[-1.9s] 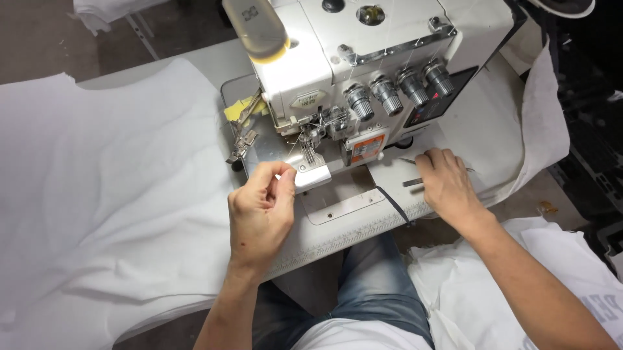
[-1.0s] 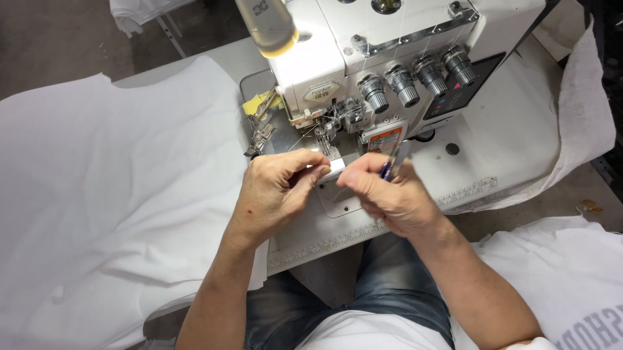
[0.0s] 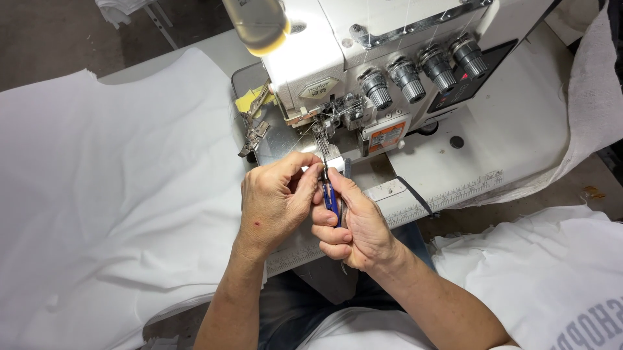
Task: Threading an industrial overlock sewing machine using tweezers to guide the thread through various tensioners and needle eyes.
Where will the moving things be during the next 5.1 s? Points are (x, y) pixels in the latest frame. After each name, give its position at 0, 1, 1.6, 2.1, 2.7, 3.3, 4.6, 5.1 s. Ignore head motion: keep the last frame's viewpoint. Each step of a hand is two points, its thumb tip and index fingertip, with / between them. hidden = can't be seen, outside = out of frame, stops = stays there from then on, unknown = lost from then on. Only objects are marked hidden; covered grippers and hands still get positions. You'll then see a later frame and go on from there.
blue thread snips: (330, 192) (458, 152) stops
metal tweezers: (345, 216) (517, 159) (341, 208) (333, 206) (328, 202) (333, 197) (330, 202) (361, 198)
white sewing thread: (298, 142) (275, 144) (297, 138) (287, 141) (285, 143) (288, 142) (282, 145) (303, 143)
left hand: (316, 166)/(322, 168) (281, 166)/(291, 171) (285, 144)/(292, 141) (287, 141)/(294, 134) (284, 141)/(295, 134) (284, 141)/(295, 133) (280, 148)/(293, 135) (228, 178)/(194, 158)
right hand: (335, 170)/(317, 198) (510, 153)/(495, 140) (315, 195)/(317, 185) (296, 186)/(300, 171) (291, 181)/(291, 172) (301, 181)/(306, 167) (295, 179)/(296, 170) (332, 178)/(335, 169)

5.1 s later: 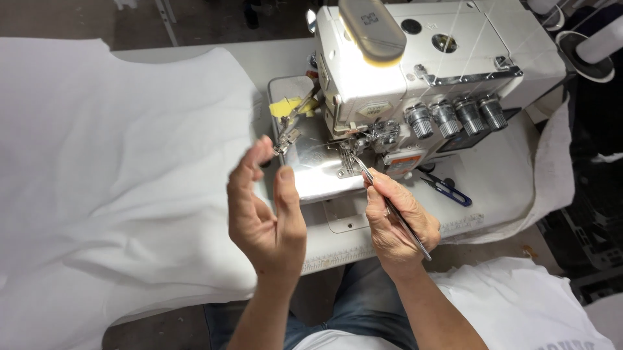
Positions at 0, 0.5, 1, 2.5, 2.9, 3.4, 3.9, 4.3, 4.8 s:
metal tweezers: (394, 210) (384, 203) (375, 201) (369, 201) stops
left hand: (287, 169)/(264, 143) (335, 143)/(309, 75) (338, 147)/(308, 79) (338, 147)/(309, 83) stops
right hand: (367, 188)/(375, 180) (361, 179)/(366, 172) (355, 172)/(358, 169) stops

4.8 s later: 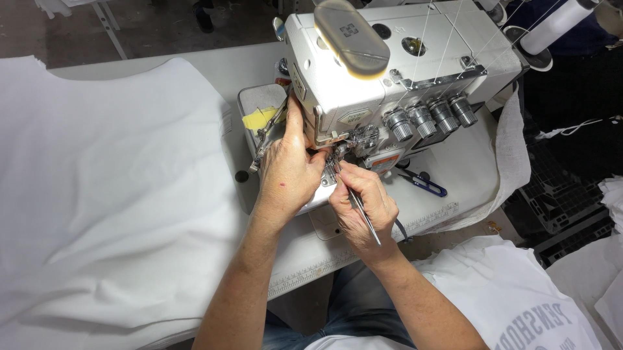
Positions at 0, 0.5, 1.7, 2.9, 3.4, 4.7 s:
metal tweezers: (359, 205) (362, 207) (365, 206) (377, 226) (390, 191) (450, 260)
white sewing thread: (335, 160) (334, 162) (335, 161) (323, 162) (348, 200) (418, 250)
left hand: (323, 154)/(288, 90) (323, 153)/(289, 91) (320, 151)/(291, 93) (320, 168)/(312, 145) (350, 227)/(349, 229) (412, 232)/(415, 240)
right hand: (339, 177)/(341, 175) (339, 177)/(341, 175) (343, 177)/(346, 173) (344, 224)/(324, 226) (354, 193)/(339, 176) (426, 255)/(418, 265)

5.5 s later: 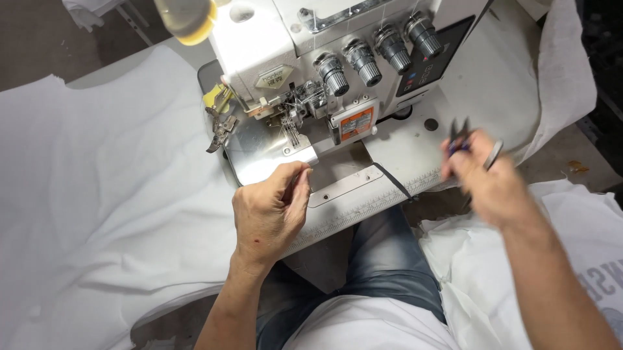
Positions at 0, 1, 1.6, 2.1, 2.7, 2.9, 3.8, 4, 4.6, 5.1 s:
blue thread snips: (458, 147) (322, 197) (355, 155) (350, 203) (313, 187) (354, 186) (439, 139) stops
metal tweezers: (484, 169) (346, 218) (362, 151) (362, 227) (328, 212) (366, 192) hidden hidden (303, 199) (296, 199)
white sewing thread: (297, 147) (268, 135) (261, 132) (262, 132) (258, 135) (265, 138) (278, 170) (259, 171) (262, 143) (249, 144)
left hand: (303, 175)/(306, 176) (274, 158)/(278, 155) (291, 157)/(300, 157) (292, 151)/(296, 154) (294, 157)/(299, 157) (294, 162)/(301, 164) (293, 221)/(305, 230) (268, 205)/(276, 213) (251, 147)/(259, 140) (250, 143)/(259, 139)
right hand: (452, 156)/(440, 152) (325, 170)/(305, 203) (310, 160)/(312, 171) (356, 168)/(328, 186) (318, 158)/(301, 189) (360, 149)/(340, 173) unknown

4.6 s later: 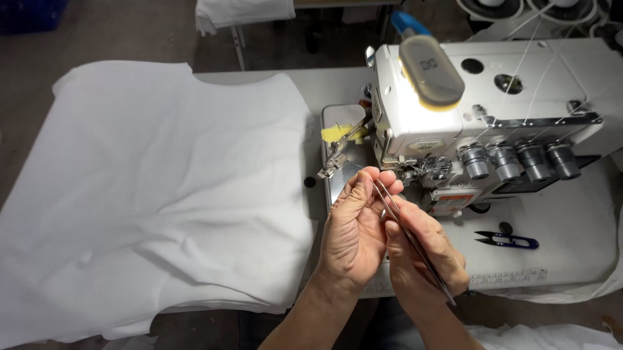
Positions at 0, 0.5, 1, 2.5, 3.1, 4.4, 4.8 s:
metal tweezers: (415, 243) (411, 240) (413, 233) (419, 203) (418, 204) (418, 212) (418, 214)
white sewing thread: (376, 179) (373, 177) (373, 173) (354, 225) (357, 225) (384, 179) (386, 177)
left hand: (365, 178)/(372, 175) (365, 175)/(372, 175) (364, 182)/(375, 171) (374, 168)/(358, 108) (372, 169)/(358, 106) (378, 168)/(368, 112) (377, 168)/(368, 110)
right hand: (390, 226)/(402, 214) (387, 222)/(394, 205) (388, 215)/(394, 201) (393, 187)/(396, 178) (394, 188)/(397, 178) stops

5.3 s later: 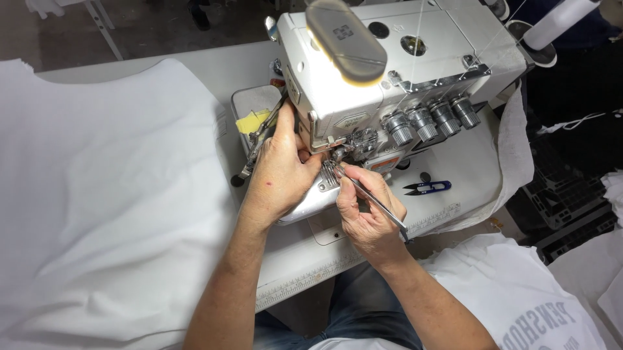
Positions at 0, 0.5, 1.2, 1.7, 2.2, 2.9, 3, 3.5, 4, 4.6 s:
metal tweezers: (372, 197) (374, 202) (375, 203) (377, 203) (375, 208) (397, 189) (392, 199) (377, 214) (356, 244) (336, 202)
white sewing thread: (332, 165) (339, 165) (342, 162) (342, 161) (344, 160) (342, 164) (343, 164) (329, 168) (326, 175) (308, 170)
left hand: (323, 156)/(298, 96) (332, 154)/(304, 94) (326, 156)/(302, 103) (329, 154)/(308, 109) (319, 158)/(307, 114) (264, 145)/(236, 108) (292, 147)/(252, 104) (312, 154)/(266, 81) (297, 148)/(257, 77) (288, 148)/(239, 81)
right hand: (343, 180)/(348, 170) (347, 180)/(349, 170) (349, 181)/(351, 172) (350, 181)/(352, 172) (351, 183)/(350, 174) (366, 182)/(366, 168) (363, 187)/(364, 173) (349, 195)/(353, 184) (330, 210)/(327, 198) (319, 178)/(316, 167)

